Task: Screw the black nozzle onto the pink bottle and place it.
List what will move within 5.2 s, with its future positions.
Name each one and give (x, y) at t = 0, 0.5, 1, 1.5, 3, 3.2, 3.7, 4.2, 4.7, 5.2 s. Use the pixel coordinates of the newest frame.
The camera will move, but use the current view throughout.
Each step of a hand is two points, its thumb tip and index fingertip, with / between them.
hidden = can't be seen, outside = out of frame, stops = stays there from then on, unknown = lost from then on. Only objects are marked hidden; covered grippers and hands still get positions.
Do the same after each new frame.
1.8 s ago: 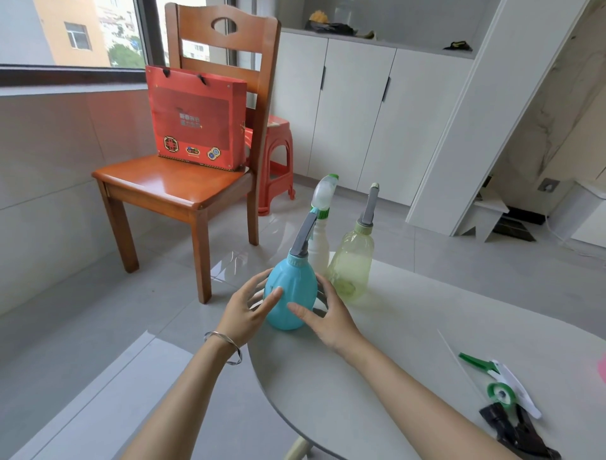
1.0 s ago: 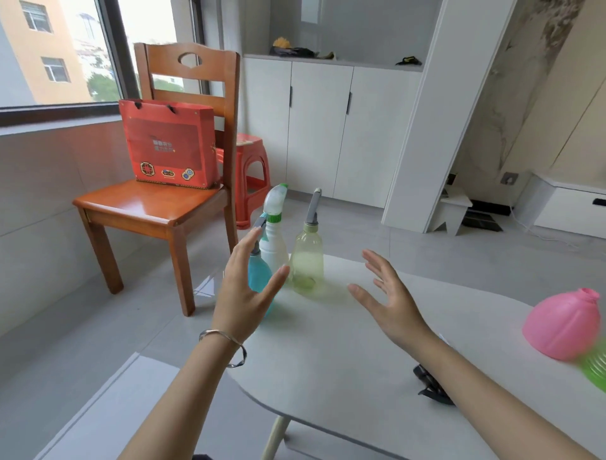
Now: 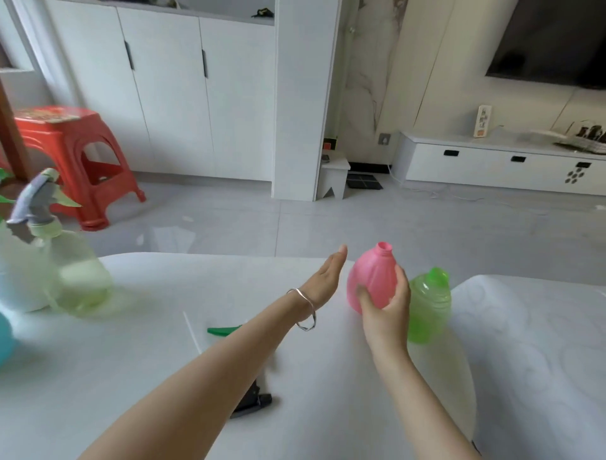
pink bottle: (372, 279) (347, 277) (324, 284) (318, 296) (145, 297) (154, 301) (177, 314) (187, 327) (192, 325) (222, 342)
black spray nozzle: (250, 400) (250, 400) (250, 400) (250, 400) (251, 343) (260, 340) (324, 291) (320, 289) (339, 276) (277, 292)
left hand: (344, 249)/(346, 252) (323, 267)/(326, 259) (310, 274)/(308, 261) (316, 308)/(301, 274) (109, 340)/(107, 284) (120, 342)/(118, 286) (141, 354)/(141, 296) (151, 369)/(153, 308) (157, 362)/(158, 309) (177, 377)/(192, 323)
right hand: (359, 285)/(393, 260) (351, 289)/(367, 266) (335, 298)/(342, 269) (324, 298)/(332, 277) (251, 329)/(223, 349) (248, 334)/(236, 346) (322, 286)/(313, 294) (311, 279)/(308, 289) (335, 267)/(330, 270) (246, 303)/(245, 297)

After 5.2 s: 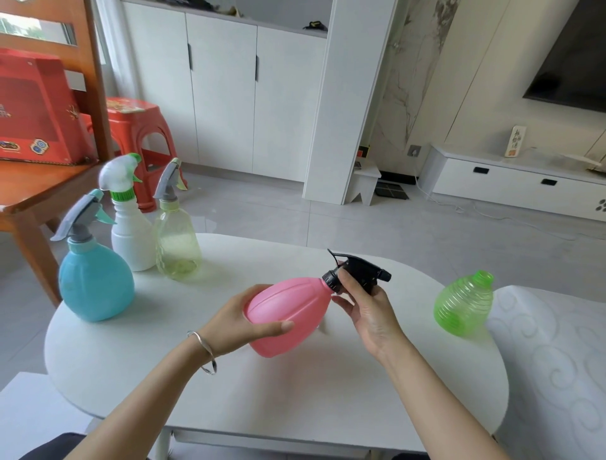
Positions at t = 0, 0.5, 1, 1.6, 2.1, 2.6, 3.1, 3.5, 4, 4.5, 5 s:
pink bottle: (289, 314) (288, 308) (296, 301) (301, 302) (307, 309) (303, 303) (291, 297) (290, 293) (273, 317) (177, 270) (165, 288)
black spray nozzle: (356, 272) (363, 273) (369, 275) (371, 272) (375, 269) (371, 267) (363, 265) (365, 262) (333, 254) (201, 189) (170, 223)
left hand: (288, 325)/(285, 290) (267, 278)/(288, 300) (275, 297)/(280, 274) (267, 285)/(284, 278) (283, 300)/(295, 294) (272, 284)/(296, 289) (270, 290)/(283, 288) (273, 294)/(278, 275) (249, 307)/(276, 304) (112, 270)/(148, 236) (91, 282)/(45, 253)
right hand: (339, 276)/(334, 273) (337, 274)/(337, 270) (348, 267)/(343, 266) (351, 266)/(344, 263) (353, 264)/(348, 262) (351, 261)/(344, 259) (339, 265)/(331, 255) (339, 262)/(332, 257) (316, 266)/(308, 257) (141, 279)/(181, 253) (134, 314)/(163, 262)

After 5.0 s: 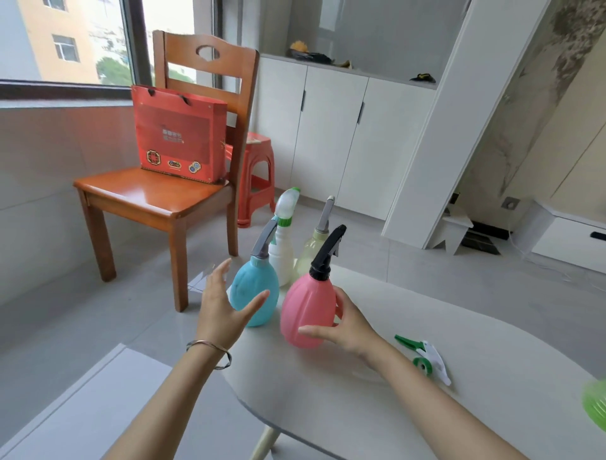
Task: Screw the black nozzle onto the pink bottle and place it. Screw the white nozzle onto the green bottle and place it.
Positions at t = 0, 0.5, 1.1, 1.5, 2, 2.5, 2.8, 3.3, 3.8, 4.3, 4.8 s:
pink bottle: (309, 309) (299, 317) (300, 311) (300, 310) (293, 309) stops
black spray nozzle: (327, 252) (312, 263) (313, 258) (314, 258) (300, 253) stops
green ribbed bottle: (597, 403) (597, 403) (597, 403) (597, 403) (597, 403) (597, 403) outside (563, 372) (433, 325) (377, 316) (379, 316)
white nozzle with green trigger: (428, 359) (428, 359) (428, 359) (428, 359) (428, 359) (428, 359) (428, 359) (428, 359) (428, 359) (431, 355) (470, 386)
left hand: (266, 293)/(232, 261) (266, 293)/(242, 266) (264, 293)/(242, 269) (260, 286)/(231, 262) (359, 325)/(339, 277) (538, 389)/(500, 321) (575, 403)/(536, 342) (585, 419)/(536, 344) (467, 367)/(443, 313) (400, 348)/(381, 296) (402, 349)/(383, 299)
right hand: (299, 329)/(315, 286) (285, 331)/(307, 285) (289, 319)/(312, 285) (291, 318)/(315, 282) (434, 333)/(447, 297) outside outside (584, 377)/(597, 358) (510, 359)/(494, 338) (422, 350)/(436, 350) (456, 394)/(485, 392)

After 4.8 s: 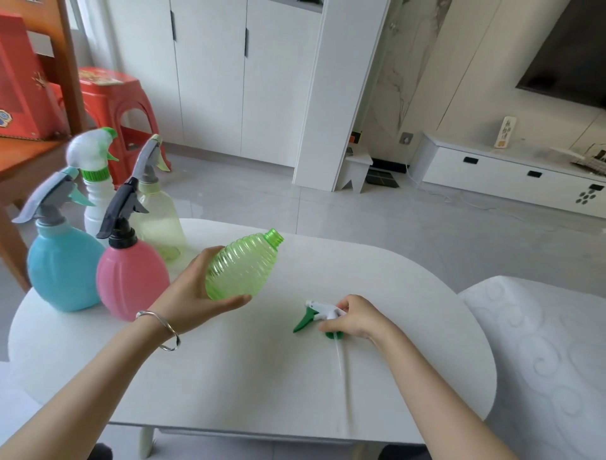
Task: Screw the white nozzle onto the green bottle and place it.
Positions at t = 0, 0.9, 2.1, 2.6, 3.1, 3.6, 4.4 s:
green ribbed bottle: (242, 267) (256, 279) (288, 284) (279, 283) (287, 283) (283, 279) (289, 281)
white nozzle with green trigger: (324, 316) (360, 270) (355, 248) (348, 250) (352, 249) (345, 257) (351, 248)
left hand: (248, 298)/(230, 248) (260, 310)/(244, 260) (286, 302)/(281, 264) (262, 263)/(273, 277) (285, 280)/(282, 275) (283, 288)/(274, 269) (276, 275)/(272, 247)
right hand: (316, 325)/(340, 317) (357, 272)/(355, 263) (351, 256)/(345, 245) (330, 262)/(322, 253) (336, 257)/(326, 259) (332, 266)/(322, 267) (334, 265)/(330, 259)

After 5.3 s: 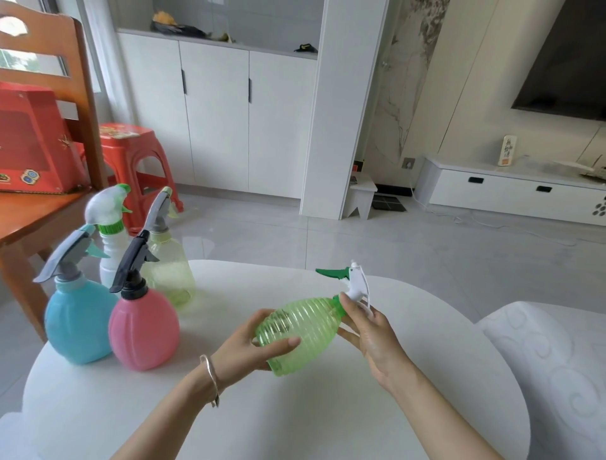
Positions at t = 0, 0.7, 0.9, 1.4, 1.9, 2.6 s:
green ribbed bottle: (298, 333) (310, 333) (303, 330) (197, 304) outside (64, 389)
white nozzle with green trigger: (352, 283) (364, 282) (364, 275) (253, 170) (9, 223) (68, 309)
left hand: (298, 344)/(292, 319) (301, 339)/(303, 322) (299, 346)/(294, 318) (172, 322)/(191, 268) outside (54, 418)/(55, 358)
right hand: (339, 295)/(330, 295) (346, 286)/(337, 287) (343, 282)/(335, 284) (197, 194)/(202, 192) outside/(41, 308) (58, 404)/(90, 362)

